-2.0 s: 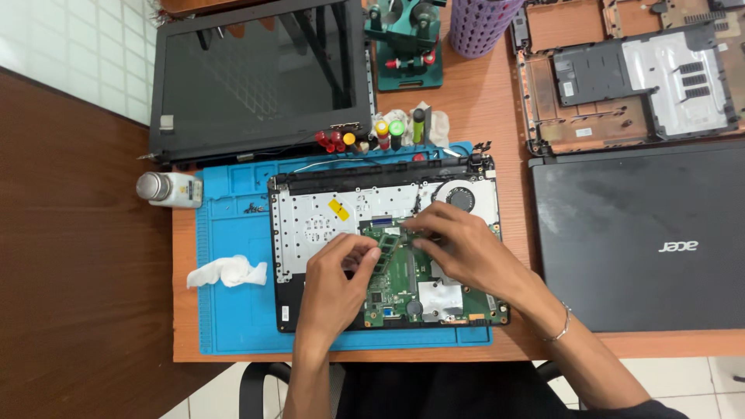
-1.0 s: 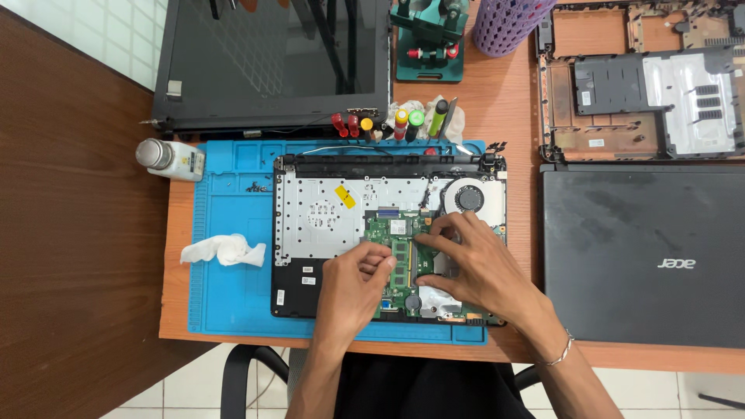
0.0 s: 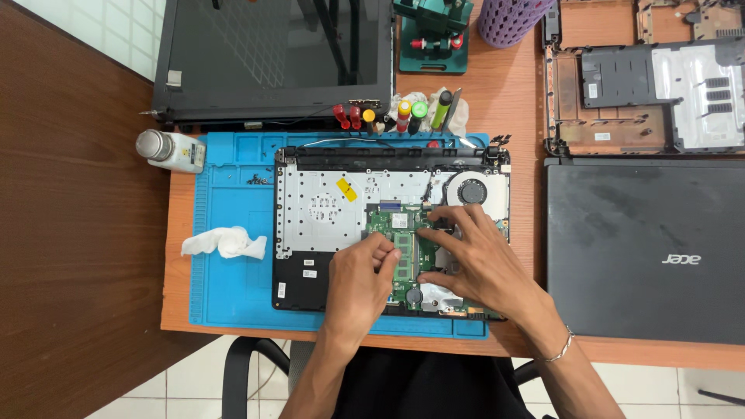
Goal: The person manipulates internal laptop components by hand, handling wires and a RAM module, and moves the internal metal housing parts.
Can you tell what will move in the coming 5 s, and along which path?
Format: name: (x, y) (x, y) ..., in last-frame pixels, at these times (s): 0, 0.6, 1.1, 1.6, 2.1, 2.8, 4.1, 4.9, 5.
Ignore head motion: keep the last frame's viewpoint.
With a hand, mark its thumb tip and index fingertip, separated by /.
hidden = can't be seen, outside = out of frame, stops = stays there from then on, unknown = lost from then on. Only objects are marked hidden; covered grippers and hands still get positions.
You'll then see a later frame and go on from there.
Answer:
left hand: (399, 249)/(393, 254) (401, 252)/(391, 262) (399, 251)/(391, 259) (400, 252)/(389, 254) (403, 253)/(388, 253) (393, 253)/(390, 256) (399, 231)/(397, 233) (509, 204)/(509, 198) (538, 196)/(539, 184)
right hand: (422, 284)/(424, 232) (423, 281)/(423, 232) (422, 283)/(421, 231) (423, 283)/(421, 233) (422, 283)/(422, 233) (423, 284)/(424, 233) (484, 244)/(481, 235) (591, 236)/(590, 208) (624, 224)/(628, 197)

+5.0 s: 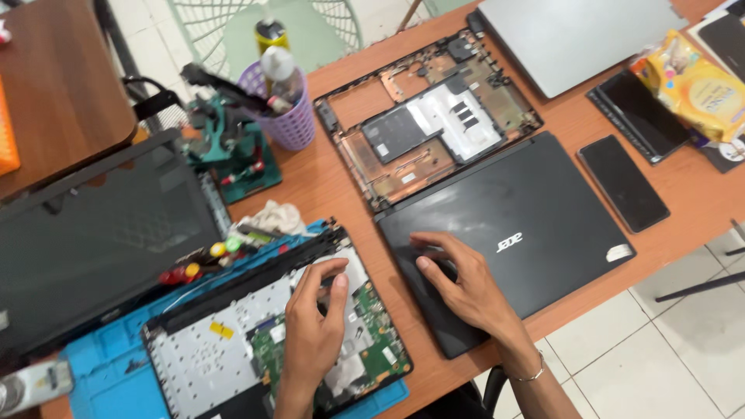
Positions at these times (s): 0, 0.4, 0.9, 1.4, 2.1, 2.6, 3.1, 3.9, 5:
black access cover panel with silver foil: (433, 123) (433, 123) (433, 123) (434, 132) (405, 181) (337, 295) (308, 369) (268, 382) (473, 249)
left hand: (340, 276)/(343, 263) (391, 204)/(390, 190) (392, 160)/(373, 141) (392, 157)/(372, 135) (339, 211)/(329, 209) (267, 355)/(259, 345) outside outside (383, 251)/(374, 239)
right hand: (419, 260)/(415, 237) (481, 184)/(478, 167) (504, 122)/(502, 102) (505, 129)/(498, 96) (487, 183)/(474, 148) (427, 242)/(412, 233) (360, 308)/(353, 266) (344, 302)/(338, 261) (510, 224)/(505, 199)

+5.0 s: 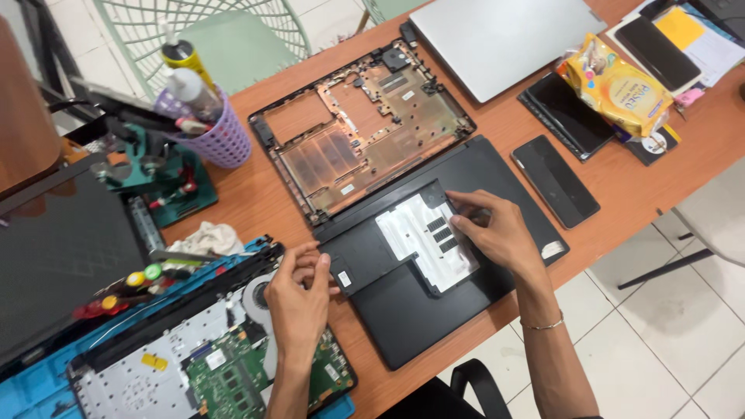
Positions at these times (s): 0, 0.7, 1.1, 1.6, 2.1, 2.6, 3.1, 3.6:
black access cover panel with silver foil: (402, 248) (427, 214) stops
copper-lined laptop bottom case: (362, 132) (362, 132) (362, 130) (365, 140) (362, 140) (384, 184) (407, 249) (410, 258)
left hand: (326, 256)/(318, 244) (335, 245)/(322, 238) (305, 196)/(281, 174) (297, 193)/(281, 176) (290, 195)/(269, 176) (303, 238)/(281, 220) (310, 292)/(300, 306) (313, 294)/(305, 308)
right hand: (453, 220)/(448, 196) (459, 207)/(452, 185) (456, 113)/(464, 87) (460, 106)/(455, 91) (466, 104)/(460, 92) (501, 147)/(492, 133) (524, 212)/(518, 197) (497, 190)/(500, 156)

